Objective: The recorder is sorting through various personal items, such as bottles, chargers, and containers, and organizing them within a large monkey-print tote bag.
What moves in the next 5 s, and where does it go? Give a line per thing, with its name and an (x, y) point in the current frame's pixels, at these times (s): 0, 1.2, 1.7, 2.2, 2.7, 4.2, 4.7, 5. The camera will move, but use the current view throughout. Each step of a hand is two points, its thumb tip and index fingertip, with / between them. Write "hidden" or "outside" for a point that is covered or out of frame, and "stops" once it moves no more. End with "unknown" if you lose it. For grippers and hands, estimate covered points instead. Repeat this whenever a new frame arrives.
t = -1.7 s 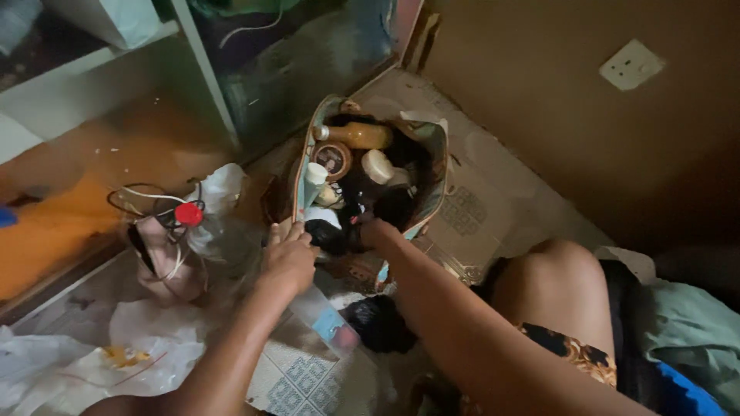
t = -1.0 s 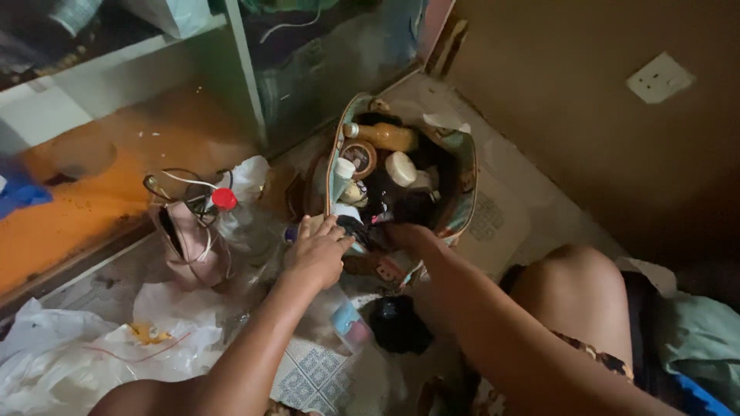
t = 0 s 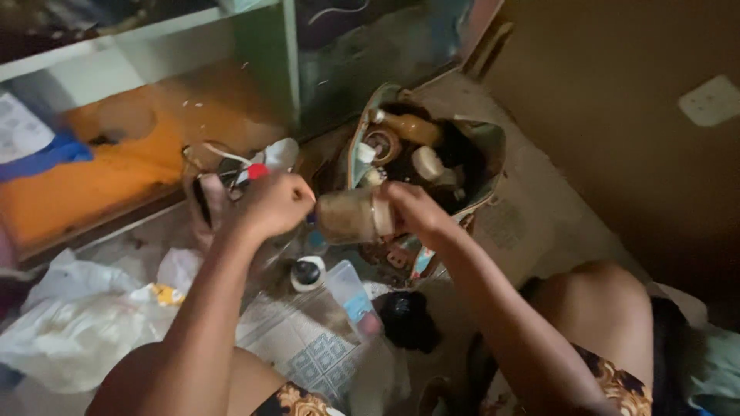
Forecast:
clear jar with brown residue: (347, 217) (316, 278) (316, 278) (316, 278) (314, 262) (290, 179) (272, 184) (268, 178)
white jar lid: (382, 214) (315, 270) (315, 270) (315, 270) hidden (401, 180) (366, 192) (366, 189)
left hand: (309, 199)/(308, 196) (302, 263)/(294, 256) (322, 231)/(318, 215) (318, 224)/(314, 204) (321, 208)/(318, 187) (252, 133)/(303, 143) (240, 135)/(305, 147) (237, 133)/(304, 144)
right hand: (384, 191)/(370, 197) (363, 213)/(362, 209) (373, 232)/(370, 208) (358, 237)/(353, 222) (323, 272)/(329, 260) (415, 185)/(402, 153) (380, 199)/(363, 163) (387, 187)/(369, 153)

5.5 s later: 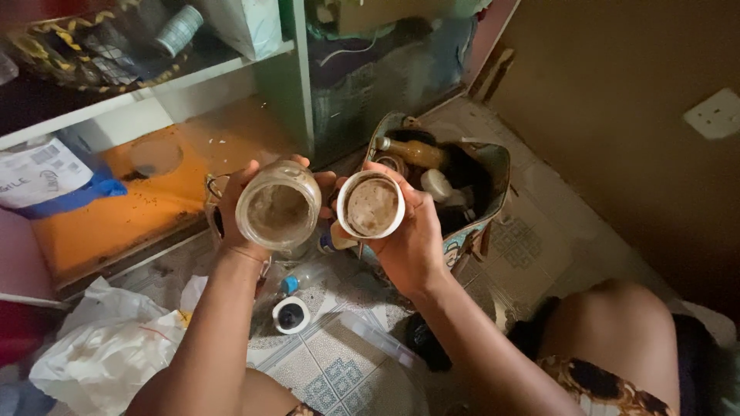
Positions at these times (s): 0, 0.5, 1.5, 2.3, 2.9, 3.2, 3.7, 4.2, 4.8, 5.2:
clear jar with brown residue: (279, 205) (294, 192) (331, 196) (325, 286) (337, 307) stops
white jar lid: (371, 205) (367, 198) (364, 190) hidden hidden (336, 300) stops
turquoise wallet: hidden hidden hidden hidden hidden hidden (391, 212) (384, 211) (375, 221) (410, 175)
black plastic bag: (397, 235) (397, 235) (397, 235) (397, 235) (402, 229) (392, 232) (440, 173) (411, 213) (399, 229) (416, 199)
monkey-print tote bag: (437, 199) (437, 199) (437, 199) (437, 199) (428, 206) (426, 210) (416, 221) (417, 214) stops
left hand: (244, 161)/(303, 162) (253, 155)/(307, 160) (301, 172)/(314, 173) (234, 140)/(251, 141) (365, 252)/(376, 238) (343, 270)/(361, 258) (349, 269)/(351, 258) (376, 250)/(367, 234) (372, 228)/(367, 213) (359, 206)/(355, 199)
right hand: (407, 186)/(367, 166) (396, 186)/(371, 160) (357, 167)/(359, 162) (329, 302)/(332, 292) (390, 250)/(399, 234) (414, 220)/(414, 215) (468, 147)/(464, 140) (424, 202)/(428, 179) (418, 225)/(406, 209) (436, 200)/(431, 182)

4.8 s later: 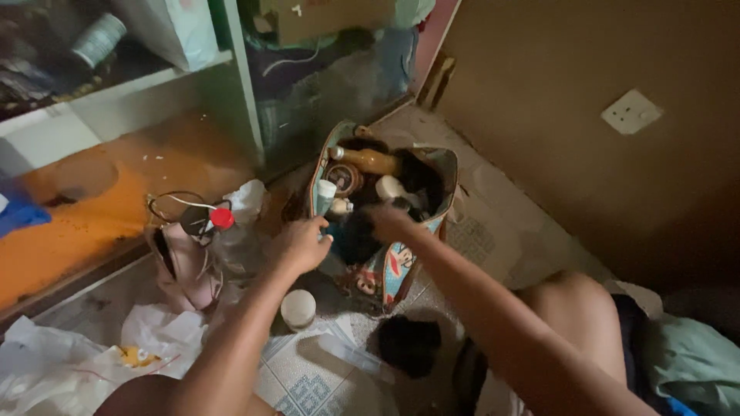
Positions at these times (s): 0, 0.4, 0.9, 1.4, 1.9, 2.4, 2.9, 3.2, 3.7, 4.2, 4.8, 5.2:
turquoise wallet: (335, 229) (366, 181) (328, 221) (325, 227) (343, 219) (316, 206) (310, 214) (329, 216) (330, 222) (330, 225) (347, 227) (356, 217)
black plastic bag: (358, 235) (374, 203) (362, 179) (385, 161) hidden hidden hidden hidden hidden hidden hidden hidden
monkey-print tote bag: (382, 217) (381, 218) (397, 222) stops
left hand: (331, 236)/(326, 221) (316, 214)/(312, 207) (324, 192)/(323, 186) (311, 218)/(311, 191) (334, 231)/(315, 189) (278, 190)/(280, 218) (269, 203)/(260, 232) (304, 207)/(284, 217) (294, 229)/(270, 219) (296, 231)/(268, 217) (358, 254)/(336, 229) (378, 239)/(354, 246)
right hand: (378, 230)/(366, 215) (393, 203)/(387, 186) (398, 229)/(388, 204) (411, 198)/(418, 187) (359, 210)/(344, 209) (354, 206)/(361, 191) (357, 226)/(347, 194) (358, 226)/(333, 217) (367, 224)/(351, 202) (388, 239)/(370, 191) (395, 235)/(373, 215) (392, 249)/(392, 199)

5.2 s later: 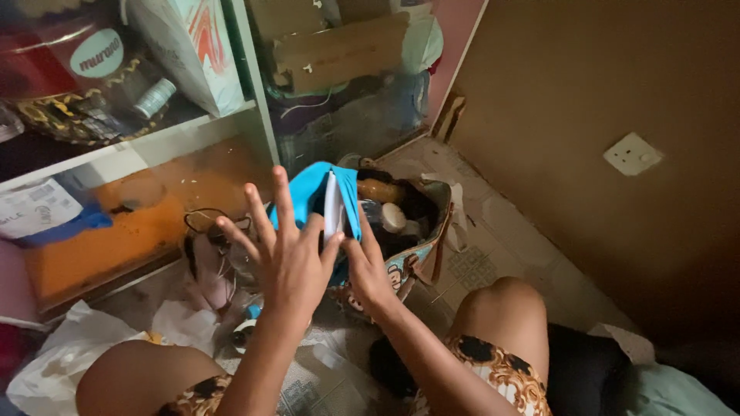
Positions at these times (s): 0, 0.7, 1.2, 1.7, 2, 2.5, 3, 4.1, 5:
turquoise wallet: (318, 214) (319, 218) (304, 220) (305, 219) (300, 220) (307, 220) (312, 231) hidden hidden
left hand: (329, 229)/(312, 234) (303, 216)/(284, 211) (305, 217)/(290, 222) (311, 232)/(290, 229) (301, 237)/(289, 221) (311, 239)/(271, 193) (284, 242)/(279, 232) unknown
right hand: (346, 241)/(354, 203) (356, 229)/(360, 204) (340, 230)/(355, 199) (317, 243)/(360, 199) (325, 235)/(350, 199) (339, 224)/(339, 205) (326, 242)/(330, 224) outside unknown

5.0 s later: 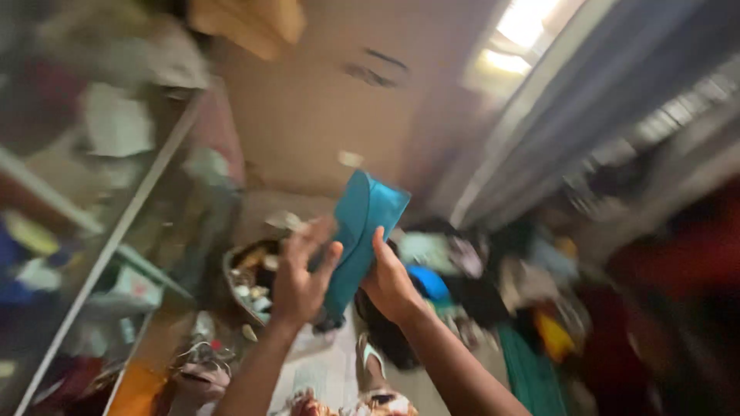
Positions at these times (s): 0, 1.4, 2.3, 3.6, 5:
turquoise wallet: (361, 237) hidden outside hidden hidden
left hand: (352, 253)/(339, 227) outside outside outside (158, 177)/(150, 182)

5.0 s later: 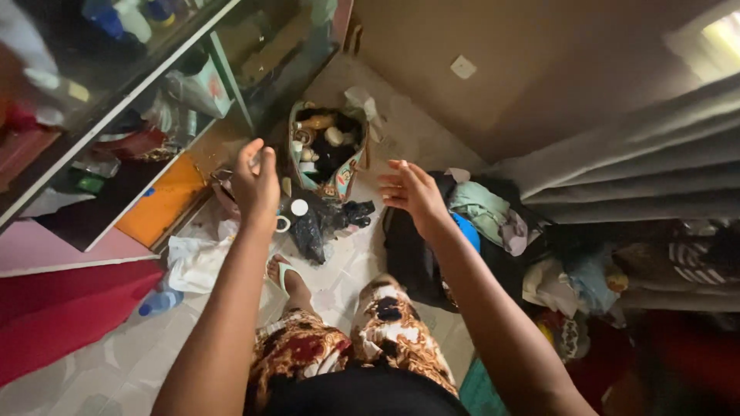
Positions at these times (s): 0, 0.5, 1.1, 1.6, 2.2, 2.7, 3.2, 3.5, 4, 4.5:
pale bottle with white cap: (297, 151) (297, 151) (297, 151) (297, 151) (292, 143) (308, 149) (281, 154) (275, 158) stops
monkey-print tote bag: (327, 150) (327, 150) (327, 150) (322, 145) (322, 144) (323, 140) (326, 133) (326, 129) (327, 127) (331, 137)
left hand: (270, 149)/(261, 140) (280, 118)/(277, 115) (301, 136)/(300, 132) (313, 163)/(309, 158) (312, 147)/(289, 137) (314, 149)/(300, 137) (286, 147)/(274, 147) (280, 151)/(265, 151) (291, 154)/(279, 153) (285, 142)/(283, 127)
right hand: (405, 163)/(390, 164) (366, 118)/(361, 122) (338, 145)/(336, 144) (346, 171)/(344, 164) (342, 166)/(342, 166) (341, 165)/(342, 166) (336, 149)/(338, 148) (332, 159)/(332, 157) (328, 160)/(329, 155) (294, 128)/(292, 106)

